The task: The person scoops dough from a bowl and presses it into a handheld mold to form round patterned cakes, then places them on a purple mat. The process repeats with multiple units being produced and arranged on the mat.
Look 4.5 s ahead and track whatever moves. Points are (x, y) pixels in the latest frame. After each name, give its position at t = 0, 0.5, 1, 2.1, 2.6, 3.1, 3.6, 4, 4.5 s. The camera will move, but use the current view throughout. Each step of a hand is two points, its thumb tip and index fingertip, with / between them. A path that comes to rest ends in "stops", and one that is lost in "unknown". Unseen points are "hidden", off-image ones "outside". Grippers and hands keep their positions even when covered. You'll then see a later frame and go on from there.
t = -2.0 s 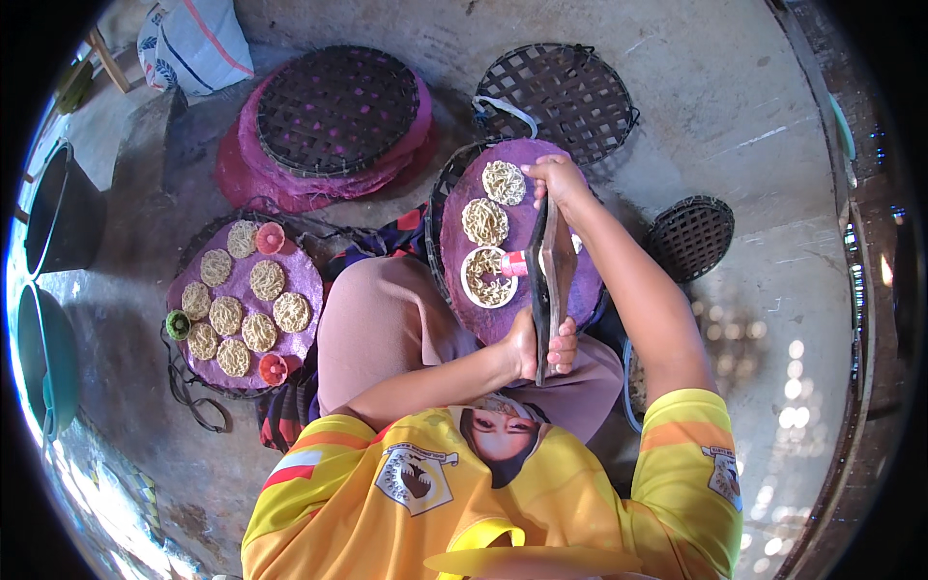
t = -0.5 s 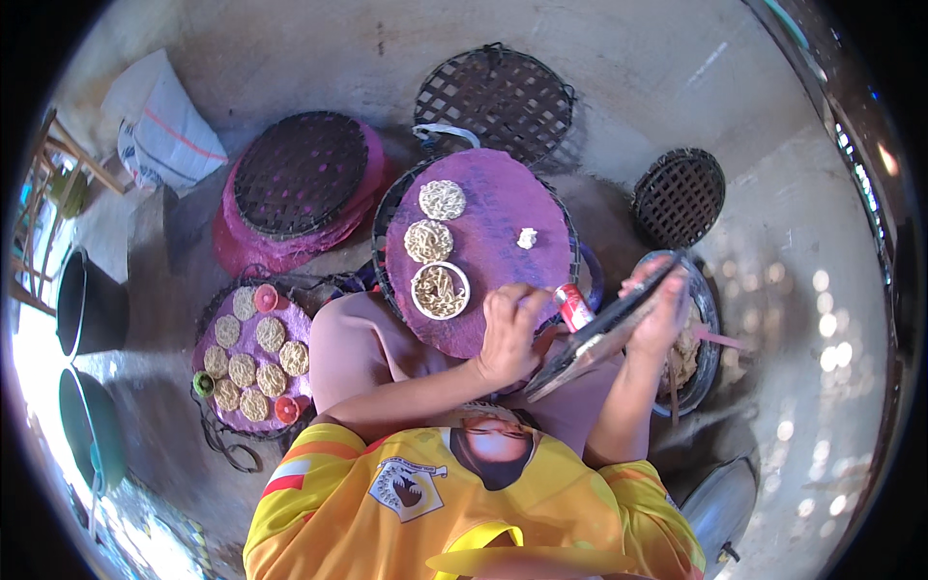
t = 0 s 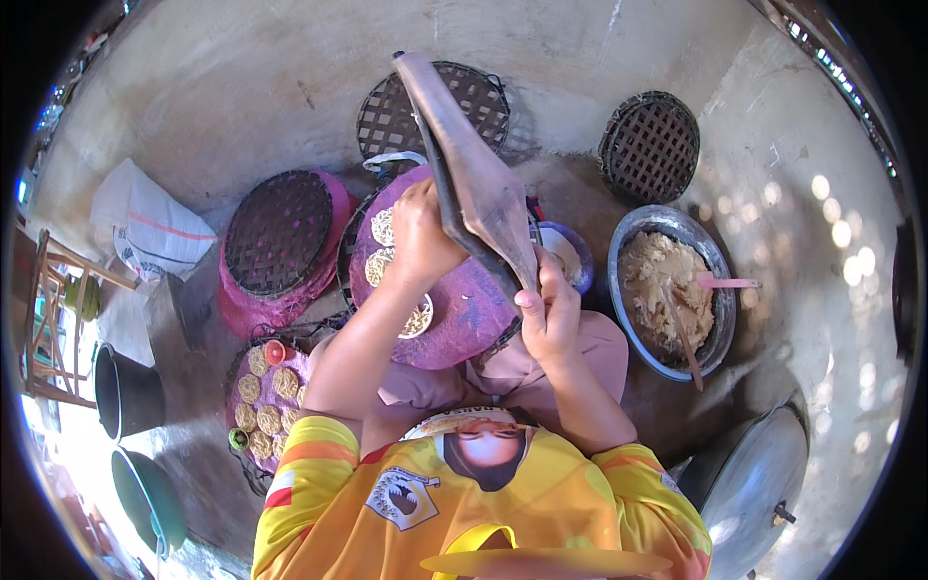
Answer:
dark wooden press with red barrel: (454, 217) (441, 352) (379, 211) (543, 281) (543, 275) (539, 241) (554, 230) (551, 172) (572, 193)
wooden plunger with white piston: (486, 196) (490, 300) (497, 292) (540, 367) (558, 350) (580, 336) (600, 330) (565, 249) (503, 248)
wooden spatula: (682, 336) (682, 336) (682, 336) (682, 336) (678, 323) (694, 354) (678, 348) (703, 333) (670, 207)
small lump of dough: (481, 237) (481, 237) (481, 237) (578, 235) hidden hidden hidden hidden hidden
left hand: (478, 227)/(464, 200) (462, 341)/(479, 317) (428, 195)/(433, 177) (576, 299)/(578, 256) (564, 309)/(581, 282) (573, 309)/(581, 262) (587, 302)/(603, 247) (589, 209)/(590, 169) (587, 198)/(591, 170)
right hand: (519, 289)/(534, 233) (545, 341)/(559, 300) (528, 280)/(503, 335) (581, 259)/(583, 224) (682, 330)/(690, 329) (704, 352)/(703, 351) (688, 336)/(686, 338) (697, 339)/(704, 337) (688, 252)/(694, 233)

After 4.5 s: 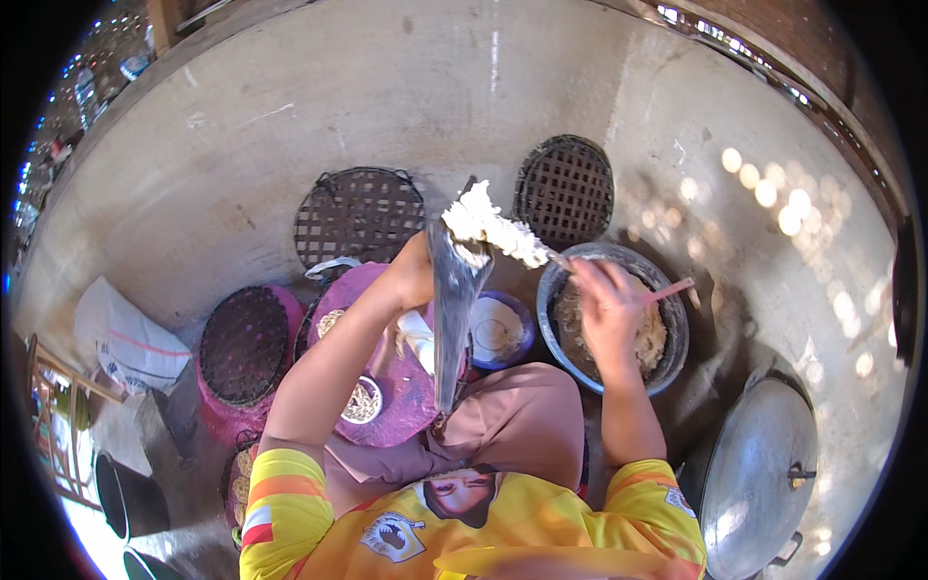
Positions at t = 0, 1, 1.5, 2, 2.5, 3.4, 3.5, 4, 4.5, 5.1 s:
dark wooden press with red barrel: (460, 268) (370, 287) (373, 282) (280, 261) (348, 334) (402, 365) (393, 370) (382, 362) (378, 367) (393, 376)
wooden plunger with white piston: (412, 331) (331, 355) (336, 343) (341, 352) (468, 384) (419, 401) (424, 393) (424, 347) (400, 334) (410, 344)
wooden spatula: (544, 252) (433, 283) (454, 282) (658, 328) (652, 364) stops
left hand: (472, 269)/(474, 243) (376, 295)/(372, 263) (385, 297)/(386, 260) (321, 289)/(336, 270) (367, 348)/(365, 320) (396, 396)/(397, 378) (397, 388)/(399, 363) (389, 392)/(472, 403) (387, 388)/(438, 393) (402, 398)/(446, 409)
right hand: (584, 284)/(583, 266) (467, 295)/(459, 280) (462, 299)/(459, 284) (644, 332)/(646, 321) (458, 333)/(428, 352) (390, 364)/(404, 281) (391, 346)/(386, 273) (371, 265)/(354, 276) (359, 286)/(363, 298) (354, 279)/(383, 305)

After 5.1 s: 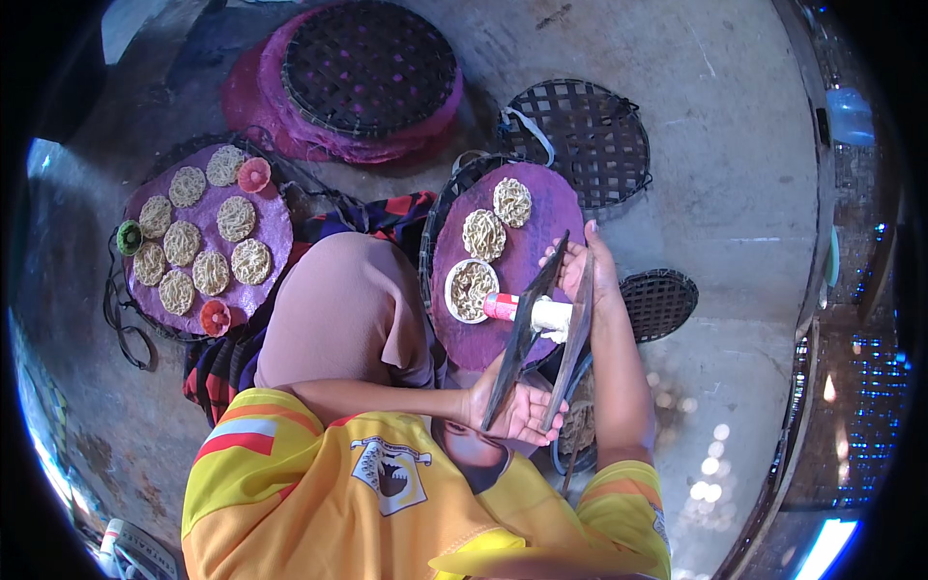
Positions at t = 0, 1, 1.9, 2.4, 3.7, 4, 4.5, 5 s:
dark wooden press with red barrel: (522, 312) (526, 286) (610, 357) (607, 360) (539, 364) (534, 351) (521, 333) (534, 356)
wooden plunger with white piston: (574, 322) (583, 301) (636, 417) (634, 415) (577, 386) (573, 358) (558, 341) (561, 364)
white ring mold: (471, 290) (471, 290) (473, 290) (474, 290) (497, 334) stops
left hand: (512, 339)/(564, 409) (522, 327)/(560, 401) (580, 367)/(600, 455) (575, 369)/(594, 455) (540, 385)/(577, 441) (547, 379)/(570, 421) (536, 370)/(553, 406) (542, 393)/(551, 422)
right hand: (595, 218)/(557, 241) (510, 316)/(492, 294) (448, 322)/(523, 267) (451, 324)/(527, 266) (607, 303)/(594, 284) (577, 270)/(568, 271) (570, 229)/(555, 245) (575, 253)/(566, 269)

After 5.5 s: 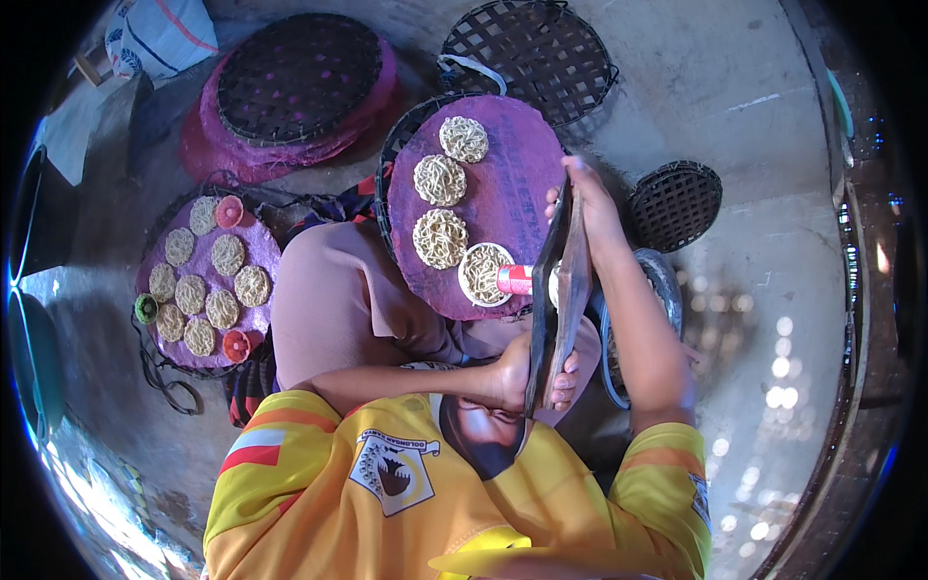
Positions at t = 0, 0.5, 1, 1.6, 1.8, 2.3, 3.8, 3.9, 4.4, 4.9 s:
dark wooden press with red barrel: (538, 283) (407, 225) (295, 152) (295, 153) (295, 156) (295, 155) (543, 337) (545, 344) (628, 353) (645, 374)
wooden plunger with white piston: (571, 287) (427, 165) (315, 120) (314, 121) (314, 124) (316, 121) (559, 354) (557, 361) (624, 378) (638, 398)
white ring mold: (487, 274) (485, 274) (485, 274) (485, 274) (484, 274) (487, 275) (542, 265) stops
left hand: (558, 333)/(565, 367) (432, 233)/(439, 267) (334, 170)/(341, 200) (336, 171)/(342, 200) (336, 172)/(342, 201) (338, 171)/(342, 199) (499, 345)/(505, 374) (502, 354)/(503, 374) (441, 407)/(445, 401) (412, 418)/(412, 412)
right hand: (568, 164)/(556, 175) (504, 276)/(513, 239) (466, 327)/(488, 271) (475, 318)/(523, 252) (475, 314)/(517, 235) (478, 313)/(516, 237) (654, 323)/(614, 273) (662, 330)/(620, 296) (711, 391)/(700, 350) (717, 416)/(711, 374)

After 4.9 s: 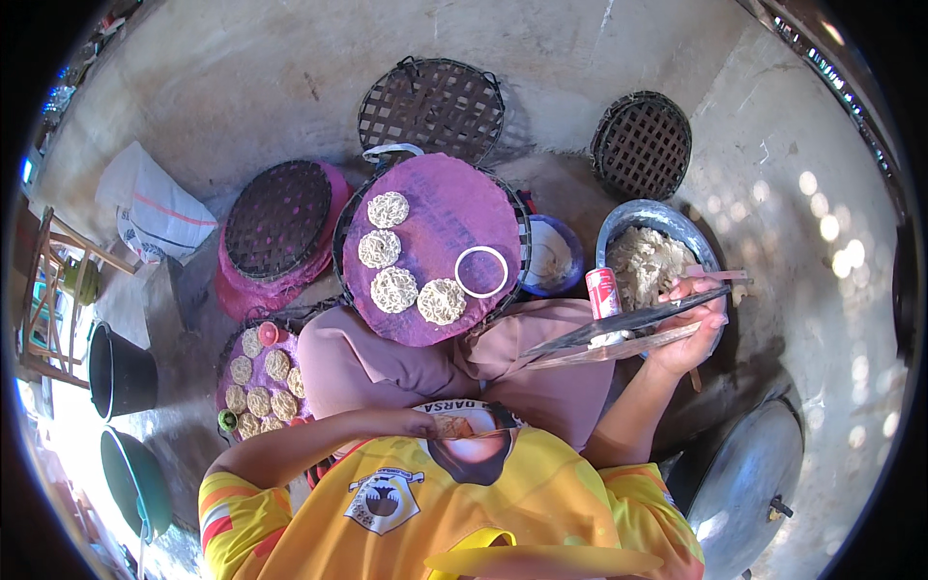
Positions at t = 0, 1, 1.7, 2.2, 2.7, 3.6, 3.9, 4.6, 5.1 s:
dark wooden press with red barrel: (610, 320) (603, 319) (617, 320) (563, 308) (427, 208) (432, 208) (423, 200) (319, 182) (251, 310)
wooden plunger with white piston: (616, 348) (610, 344) (619, 344) (578, 332) (453, 196) (474, 184) (553, 195) (418, 290) (317, 342)
left hand: (433, 444)/(438, 442) (462, 421)/(474, 412) (363, 296)/(359, 287) (384, 241)/(352, 214) (445, 221)/(422, 196) (459, 238)/(468, 231) (429, 198)/(431, 193) (357, 214)/(372, 173) (292, 311)/(270, 277)
right hand: (725, 323)/(700, 280) (703, 312)/(683, 276) (707, 323)/(694, 288) (621, 275)/(609, 252) (480, 234)/(495, 207) (493, 226)/(500, 227) (559, 217)/(542, 241) (487, 351)/(482, 352) (454, 381)/(456, 367)

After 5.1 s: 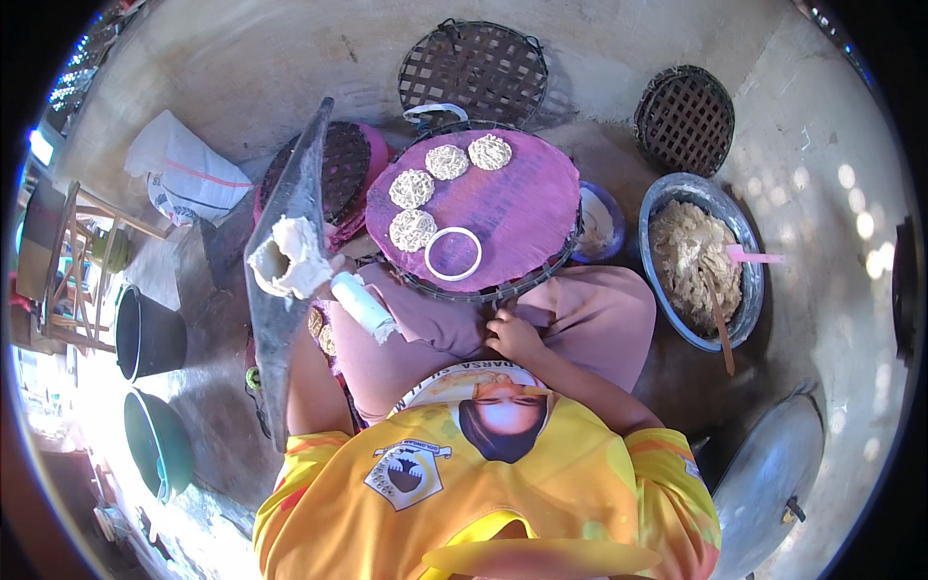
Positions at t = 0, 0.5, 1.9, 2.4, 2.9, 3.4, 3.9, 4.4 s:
dark wooden press with red barrel: (286, 261) (338, 247) (432, 254) (437, 253) (441, 251) (447, 255) (452, 254) (398, 202)
wooden plunger with white piston: (352, 294) (380, 306) hidden hidden hidden hidden hidden (436, 285)
left hand: (328, 263)/(307, 228) (363, 244)/(361, 221) (442, 256)/(431, 219) (449, 257)/(439, 223) (454, 253)/(443, 216) (459, 270)/(453, 231) (463, 273)/(461, 222) (455, 248)/(468, 181)
right hand: (489, 343)/(492, 330) (491, 334)/(490, 331) (470, 243)/(461, 185) (492, 327)/(449, 220) (458, 354)/(454, 220) (472, 363)/(429, 273) (499, 346)/(455, 264) (525, 236)/(490, 220)

